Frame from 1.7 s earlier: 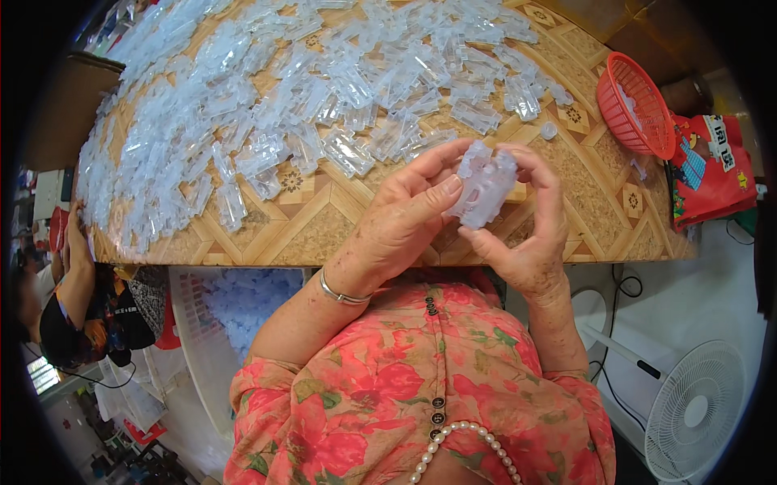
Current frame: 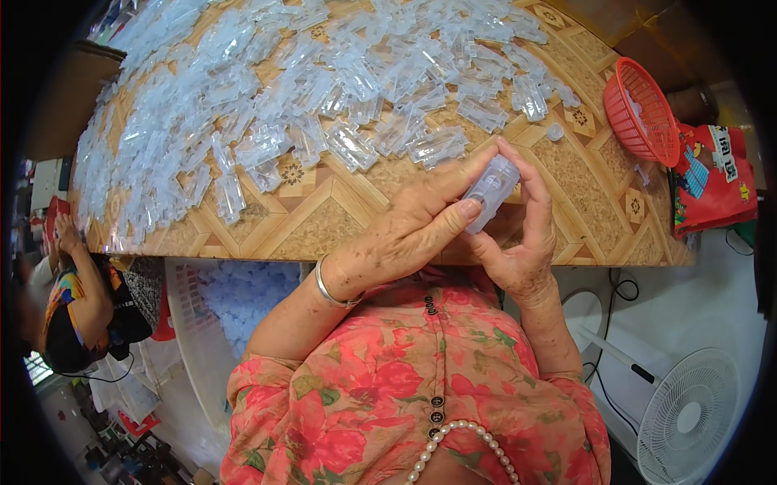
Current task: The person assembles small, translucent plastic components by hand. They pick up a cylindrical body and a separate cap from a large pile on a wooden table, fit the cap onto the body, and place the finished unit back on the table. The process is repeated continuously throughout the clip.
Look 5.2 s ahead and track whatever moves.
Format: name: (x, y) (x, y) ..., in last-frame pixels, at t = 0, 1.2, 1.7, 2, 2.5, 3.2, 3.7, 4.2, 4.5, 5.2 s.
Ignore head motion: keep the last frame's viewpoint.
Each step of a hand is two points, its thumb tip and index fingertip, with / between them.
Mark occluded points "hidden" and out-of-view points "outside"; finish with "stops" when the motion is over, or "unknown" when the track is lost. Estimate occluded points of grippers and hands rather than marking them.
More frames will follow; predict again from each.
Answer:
translucent plastic casing: (489, 193) (482, 187) (473, 196) (471, 187) (470, 187) (472, 187) (471, 187) (476, 189) (473, 188) (465, 199)
small round translucent cap: (555, 130) (555, 130) (555, 130) (555, 130) (557, 132) (524, 193) (467, 181) (464, 183) (467, 187) hidden
left hand: (478, 213)/(490, 150) (479, 208)/(480, 169) (458, 204)/(464, 177) (454, 200)/(459, 171) (460, 210)/(461, 164) (454, 206)/(461, 168) (457, 202)/(463, 168) (459, 206)/(464, 176) (458, 206)/(464, 162) (460, 196)/(468, 185)
right hand: (459, 223)/(513, 152) (480, 210)/(503, 160) (475, 212)/(482, 180) (489, 193)/(498, 157) (560, 139)/(560, 125) (538, 188)/(547, 186) (488, 205)/(492, 178) (477, 198)/(484, 178) (481, 198)/(493, 162) (468, 192)/(464, 187)

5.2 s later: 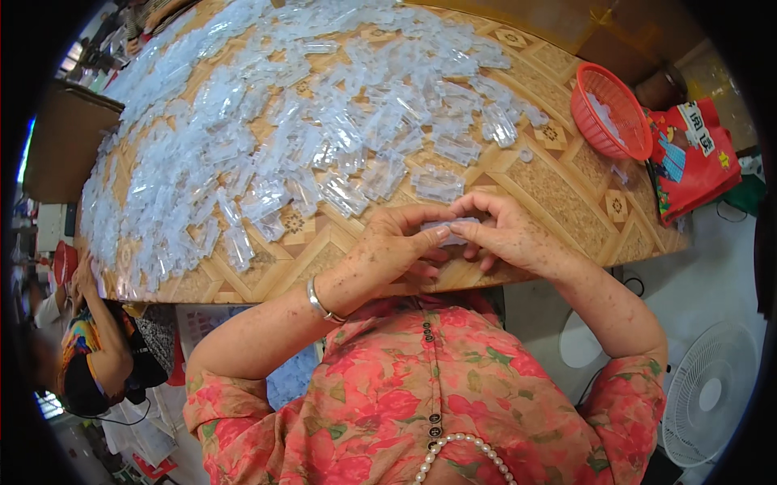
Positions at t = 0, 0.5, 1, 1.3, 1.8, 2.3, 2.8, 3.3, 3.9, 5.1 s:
translucent plastic casing: (450, 230) (460, 236) (425, 240) hidden hidden hidden hidden hidden hidden hidden
translucent plastic half shell: (265, 199) (265, 199) (265, 199) (265, 199) (265, 199) (327, 201) (439, 232) (439, 229) (436, 225) (431, 218)
translucent plastic half shell: (437, 184) (437, 184) (437, 184) (437, 184) (437, 184) (437, 184) (437, 184) (438, 185) (447, 187) (453, 200)
left hand: (445, 229)/(453, 218) (454, 237)/(462, 228) (415, 244)/(426, 227) (252, 319)/(243, 297) (267, 211)/(247, 183) (334, 219)/(319, 187) (431, 246)/(431, 212) (433, 250)/(431, 203) (432, 249)/(427, 202) (437, 225)/(420, 198)
right hand: (452, 224)/(450, 219) (452, 234)/(457, 225) (476, 219)/(470, 200) (475, 217)/(469, 202) (482, 217)/(475, 205) (477, 224)/(472, 211) (490, 209)/(490, 195) (458, 202)/(465, 173) (474, 187)/(481, 161) (448, 236)/(459, 204)

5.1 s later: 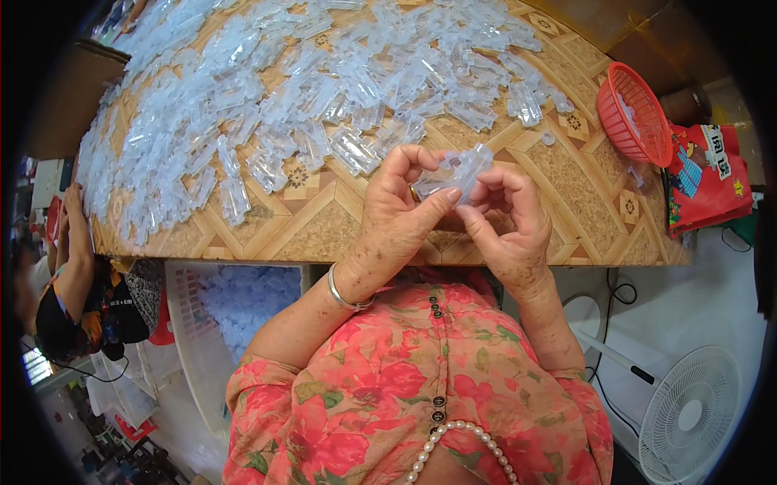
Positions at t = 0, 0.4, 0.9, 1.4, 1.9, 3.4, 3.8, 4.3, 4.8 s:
translucent plastic half shell: (447, 184) (450, 183) (469, 177) (466, 182) (470, 187) (458, 195) stops
translucent plastic half shell: (471, 170) (477, 172) (488, 178) (476, 185) (476, 188) (459, 197) stops
small round translucent cap: (548, 138) (548, 138) (548, 138) (548, 138) (548, 138) (548, 138) (545, 150) (542, 164) (556, 166)
left hand: (453, 193)/(437, 163) (455, 183)/(442, 158) (443, 173)/(463, 148) (451, 184)/(468, 150) (456, 187)/(469, 148) (449, 206)/(456, 180) (445, 211)/(451, 175) stops
right hand: (461, 207)/(478, 175) (454, 206)/(492, 135) (469, 207)/(502, 139) (454, 223)/(485, 142) (456, 222)/(484, 145) (465, 211)/(475, 178) (528, 162)/(538, 138) (543, 168)/(541, 157) (561, 171)/(559, 160)

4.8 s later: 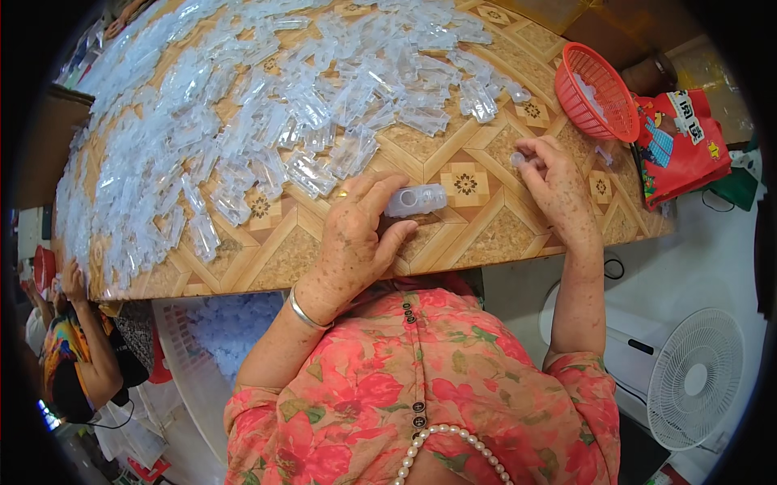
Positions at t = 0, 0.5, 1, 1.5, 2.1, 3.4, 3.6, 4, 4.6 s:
small round translucent cap: (518, 159) (407, 198) (404, 201) hidden hidden hidden hidden hidden hidden
translucent plastic half shell: (204, 236) (204, 236) (204, 236) (204, 236) (204, 236) (204, 236) (204, 236) (223, 249) (395, 193)
left hand: (406, 225)/(406, 181) (408, 217)/(408, 182) (412, 218)/(412, 186) (402, 219)/(391, 175) (418, 199)/(431, 184) (200, 281)/(178, 264) (216, 247)/(185, 226) (240, 267)/(217, 231) (378, 219)/(389, 175)
right hand: (524, 163)/(522, 151) (434, 211)/(430, 187) (420, 210)/(420, 191) (439, 193)/(440, 163) (423, 194)/(428, 187) (436, 190)/(431, 182) (439, 193)/(434, 183) (440, 196)/(436, 186) (447, 154)/(446, 144)

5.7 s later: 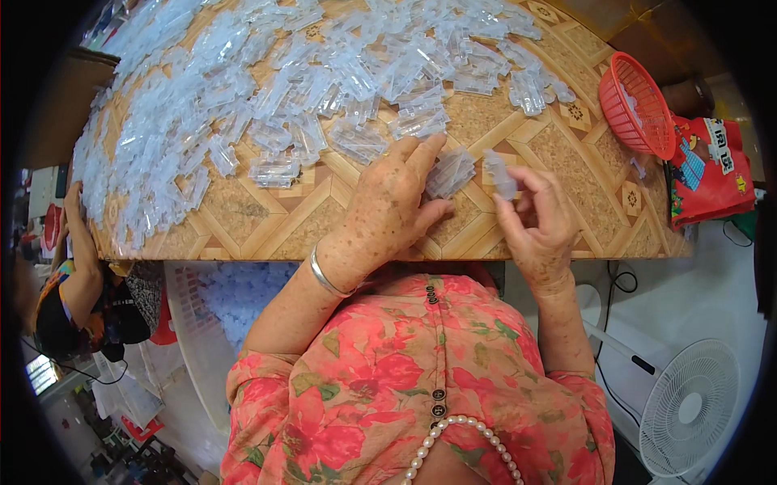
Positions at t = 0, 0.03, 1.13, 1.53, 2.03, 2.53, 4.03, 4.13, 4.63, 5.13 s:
translucent plastic half shell: (449, 173) (449, 174) (462, 171) (472, 169) (478, 176) (466, 141) (438, 111) (439, 112) (451, 119) (469, 138)
translucent plastic half shell: (500, 175) (497, 176) (497, 129) (483, 115) (483, 115) hidden hidden hidden hidden hidden
translucent plastic half shell: hidden hidden hidden hidden (379, 0) (502, 61) hidden hidden hidden hidden
left hand: (443, 201)/(443, 137) (443, 202)/(444, 137) (442, 199)/(451, 156) (457, 196)/(467, 156) (459, 204)/(468, 163) (451, 167)/(455, 120) (418, 102)/(425, 108) (407, 92)/(427, 108) (431, 109)/(448, 121) (455, 124)/(467, 138)
right hand: (502, 198)/(513, 169) (495, 200)/(506, 171) (511, 133)/(510, 107) (449, 41)/(449, 23) (388, 8)/outside (504, 64)/(510, 63) (494, 103)/(497, 78) (487, 73)/(488, 54) outside outside

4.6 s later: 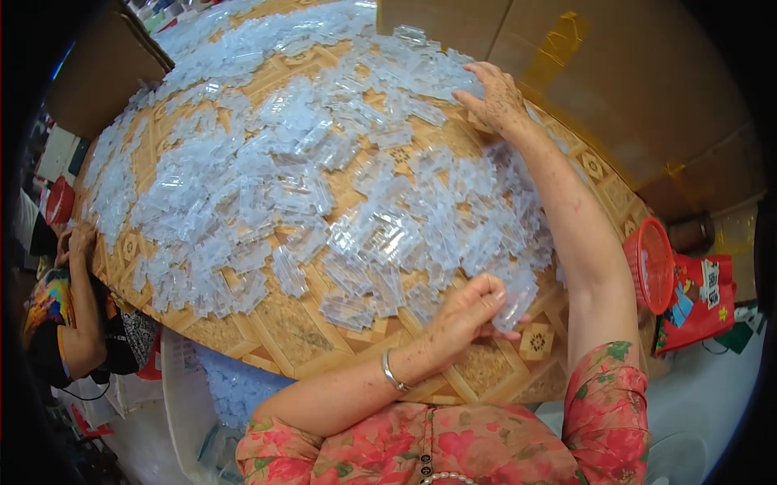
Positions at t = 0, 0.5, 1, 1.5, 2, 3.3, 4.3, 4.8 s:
translucent plastic half shell: (514, 299) (521, 315) (522, 312) (521, 324) (513, 301) (530, 308) (526, 313) (521, 309)
translucent plastic half shell: hidden hidden hidden (402, 65) (460, 130) (563, 298) (547, 317) (541, 312)
left hand: (501, 289)/(508, 298) (515, 305)/(519, 313) (524, 297)/(525, 289) (523, 315)/(526, 305) (509, 284)/(517, 280) (526, 300)/(536, 271) (518, 302)/(528, 280) (514, 298)/(527, 273)
right hand: (456, 96)/(467, 67) (428, 97)/(433, 70) (418, 89)/(422, 73) (401, 79)/(402, 54) (461, 148)/(451, 118) (542, 315)/(574, 283) (539, 319)/(554, 291) (518, 342)/(556, 282)

